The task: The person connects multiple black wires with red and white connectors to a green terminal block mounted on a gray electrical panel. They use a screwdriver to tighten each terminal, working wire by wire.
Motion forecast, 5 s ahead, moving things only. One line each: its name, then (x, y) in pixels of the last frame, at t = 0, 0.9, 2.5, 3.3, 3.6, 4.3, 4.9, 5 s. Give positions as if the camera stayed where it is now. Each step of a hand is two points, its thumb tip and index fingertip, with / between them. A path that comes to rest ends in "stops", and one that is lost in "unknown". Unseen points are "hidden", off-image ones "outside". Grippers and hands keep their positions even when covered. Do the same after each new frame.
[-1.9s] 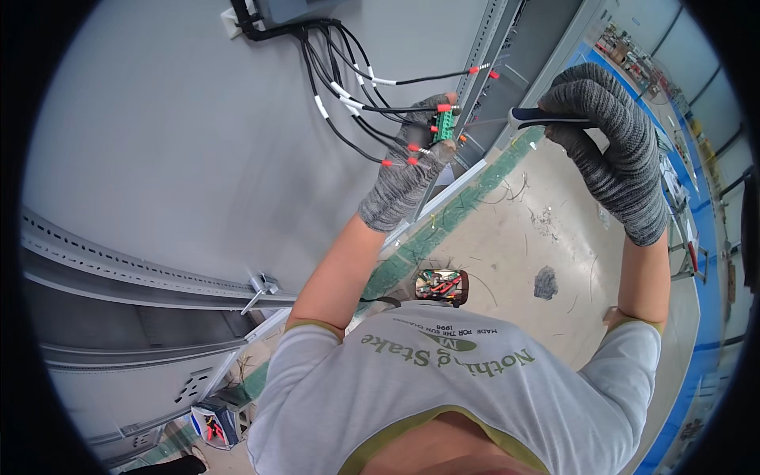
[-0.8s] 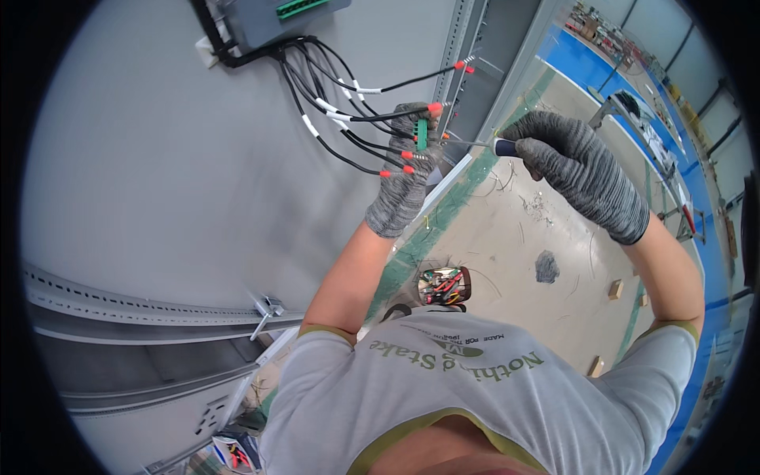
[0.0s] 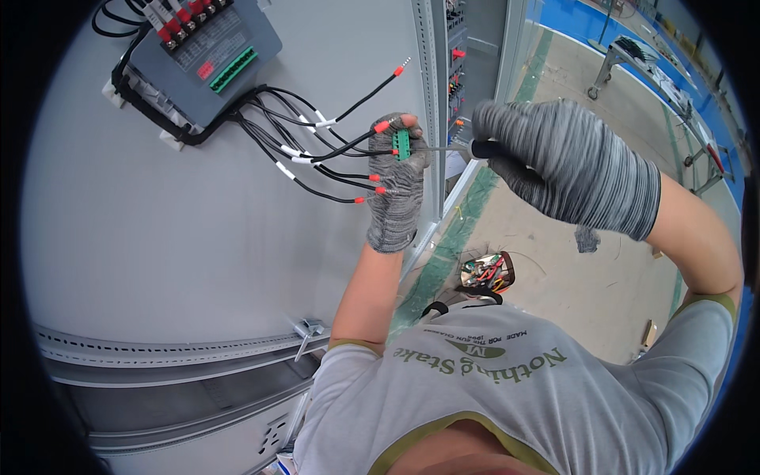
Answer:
blue and white screwdriver: (477, 148) (458, 154) (476, 156) (435, 112) (444, 80) (433, 80) (442, 77) (443, 77)
green terminal block plug: (403, 145) (400, 145) (401, 147) (412, 138) (421, 105) (414, 105) (420, 102) (420, 102)
left hand: (427, 158)/(409, 118) (428, 158)/(405, 117) (423, 143)/(405, 117) (436, 148)/(384, 111) (374, 158)/(363, 147) (307, 141)/(310, 122) (325, 120)/(326, 112) (325, 121)/(326, 111)
right hand: (505, 155)/(483, 127) (510, 180)/(486, 147) (491, 158)/(473, 144) (424, 133)/(419, 139) (428, 98)/(415, 103) (422, 96)/(409, 101) (428, 93)/(419, 96) (428, 93)/(420, 96)

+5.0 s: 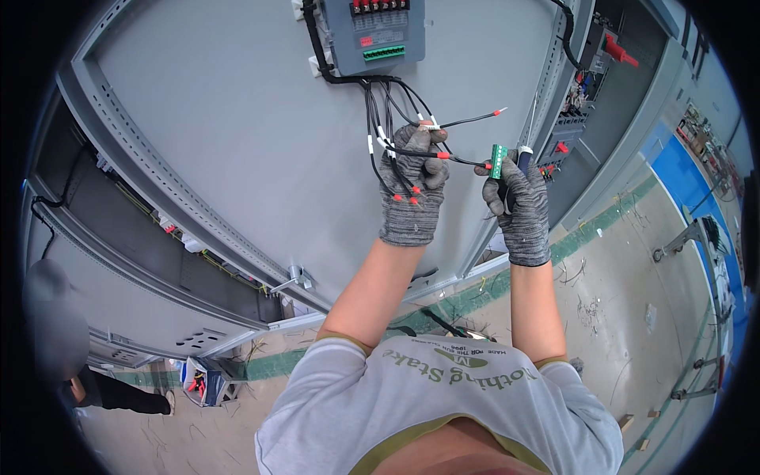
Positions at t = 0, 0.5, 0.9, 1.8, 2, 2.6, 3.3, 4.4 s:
blue and white screwdriver: (525, 153) (524, 152) (523, 149) (526, 144) (517, 141) (541, 140) (532, 142) (476, 198)
bunch of black wires with red tips: (393, 133) (389, 134) (387, 136) (401, 141) (403, 136) (422, 145) (420, 161) (416, 164)
left hand: (422, 130)/(427, 124) (405, 147)/(413, 136) (374, 137)/(393, 132) (441, 140)/(434, 122) (448, 133)/(443, 123) (451, 124)/(454, 124) (495, 156)/(497, 149) (499, 155)/(495, 153)
right hand: (507, 159)/(500, 158) (507, 155)/(499, 158) (506, 156)/(495, 155) (507, 150)/(498, 147) (502, 148)/(497, 143) (513, 140)/(505, 140) (515, 158)/(489, 152) (463, 224)/(436, 227)

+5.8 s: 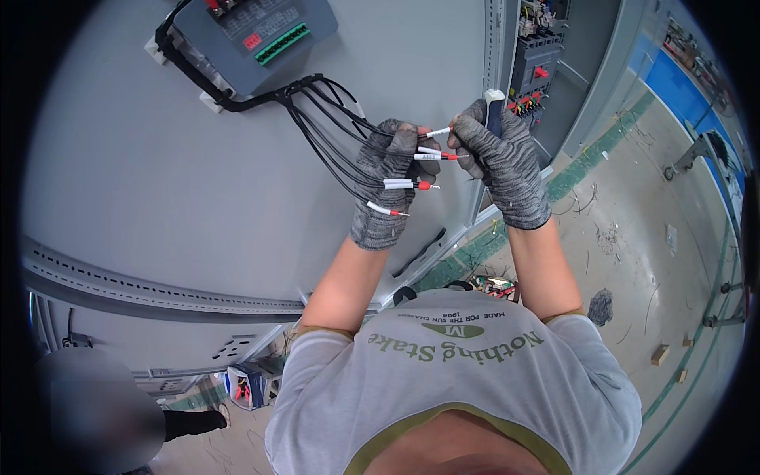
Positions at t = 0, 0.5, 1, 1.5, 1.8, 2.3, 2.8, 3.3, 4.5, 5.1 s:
blue and white screwdriver: (494, 101) (507, 103) (494, 103) (416, 161) (449, 144) (486, 110) (480, 112) (487, 112) (485, 115) (498, 116)
green terminal block plug: hidden hidden hidden hidden (431, 160) (463, 133) (461, 138) (468, 140) (464, 146) (473, 147)
bunch of black wires with red tips: (362, 148) (362, 143) (357, 148) (338, 167) (346, 164) (359, 148) (355, 151) (357, 149) (363, 154) (365, 157)
left hand: (407, 124)/(420, 129) (418, 114)/(426, 123) (434, 143)/(422, 126) (409, 192)/(393, 169) (411, 187)/(396, 169) (429, 153)/(406, 135) (414, 158)/(389, 145) (432, 129)/(431, 126) (436, 154)/(429, 149) (448, 153)/(446, 145)
right hand: (461, 116)/(459, 126) (469, 121)/(469, 123) (467, 135)/(466, 119) (408, 169)/(394, 167) (432, 160)/(421, 157) (468, 126)/(465, 129) (462, 130)/(464, 131) (472, 129)/(470, 134) (465, 139)/(469, 137) (479, 132)/(474, 132)

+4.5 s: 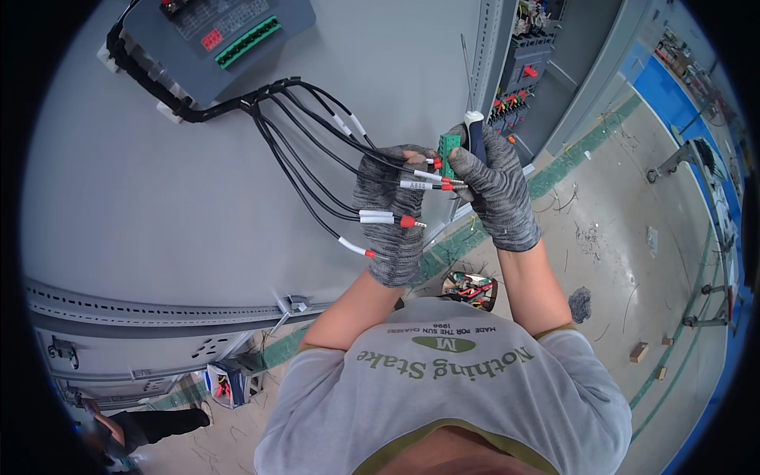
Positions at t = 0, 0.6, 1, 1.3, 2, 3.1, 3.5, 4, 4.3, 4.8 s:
blue and white screwdriver: (474, 122) (487, 124) (495, 128) (491, 135) (503, 108) (465, 122) (465, 110) (471, 112) (474, 114) (484, 115)
green terminal block plug: (449, 156) (458, 156) (458, 159) (462, 163) (465, 142) (450, 155) (448, 144) (450, 143) (449, 142) (455, 142)
bunch of black wires with red tips: (338, 160) (340, 165) (342, 167) (350, 164) (356, 157) (343, 165) (334, 169) (342, 165) (346, 161) (341, 164)
left hand: (418, 163)/(411, 157) (431, 163)/(430, 153) (429, 162)/(427, 156) (440, 167)/(435, 157) (442, 135)/(445, 140) (434, 169)/(431, 162) (431, 170)/(417, 147) (435, 155)/(422, 147) (432, 157)/(423, 150) (432, 151)/(414, 143)
right hand: (450, 147)/(454, 144) (467, 141)/(460, 139) (468, 146)/(468, 150) (468, 151)/(468, 149) (471, 134)/(480, 118) (453, 143)/(453, 135) (453, 130)/(451, 127) (454, 135)/(453, 125) (455, 137)/(455, 124) (461, 142)/(460, 120)

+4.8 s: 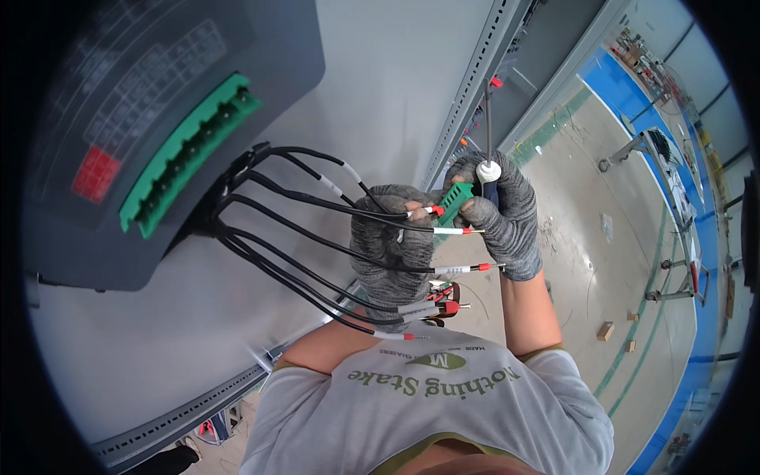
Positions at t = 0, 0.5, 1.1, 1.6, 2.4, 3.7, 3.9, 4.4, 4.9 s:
blue and white screwdriver: (488, 172) (476, 175) (472, 169) (600, 211) (554, 236) (554, 233) (555, 244) (554, 247) (554, 250)
green terminal block plug: (454, 203) (447, 205) (451, 204) (467, 193) (455, 165) (457, 153) (457, 155) (444, 147) (433, 140)
bunch of black wires with red tips: (321, 237) (320, 233) (310, 229) (325, 219) (316, 200) (326, 194) (328, 197) (286, 183) (297, 175)
left hand: (429, 217)/(408, 207) (432, 216)/(419, 206) (424, 209)/(417, 198) (431, 200)/(436, 186) (432, 176)/(419, 156) (437, 164)/(432, 157) (436, 167)/(423, 153) (399, 157)/(392, 148) (412, 162)/(403, 149)
right hand: (461, 204)/(459, 175) (452, 207)/(452, 184) (456, 199)/(455, 170) (606, 248)/(625, 216) (575, 277)/(580, 252) (562, 263)/(575, 202) (560, 275)/(579, 217) (533, 262)/(518, 188) (537, 262)/(553, 183)

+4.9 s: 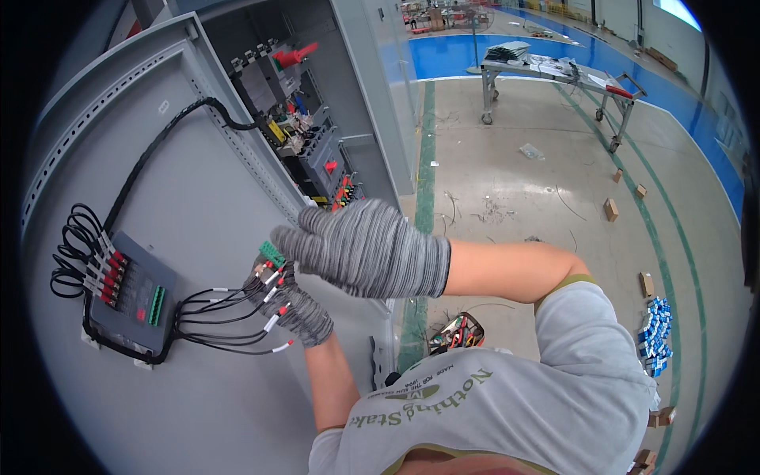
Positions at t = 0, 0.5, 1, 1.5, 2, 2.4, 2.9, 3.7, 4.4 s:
blue and white screwdriver: (300, 253) (302, 254) (310, 252) (321, 238) (321, 242) (322, 245) (322, 248) (355, 228) (302, 243)
green terminal block plug: (272, 253) (283, 248) (276, 248) (283, 239) (267, 248) (267, 247) (273, 247) (283, 252) (297, 266)
bunch of black wires with red tips: (226, 318) (241, 313) (232, 315) (233, 303) (214, 315) (219, 314) (234, 317) (234, 318) (236, 328)
left hand: (268, 272)/(267, 269) (278, 261)/(274, 259) (266, 265)/(266, 262) (287, 253)/(280, 254) (268, 262)/(265, 259) (269, 263)/(266, 259) (268, 255)/(266, 258) (278, 268)/(266, 265) (283, 282)/(273, 278)
right hand: (331, 261)/(281, 228) (337, 262)/(303, 243) (339, 267)/(330, 241) (351, 252)/(335, 234) (341, 256)/(335, 244) (346, 252)/(307, 241) (333, 245)/(316, 243) (353, 241)/(347, 230) (300, 260)/(294, 263)

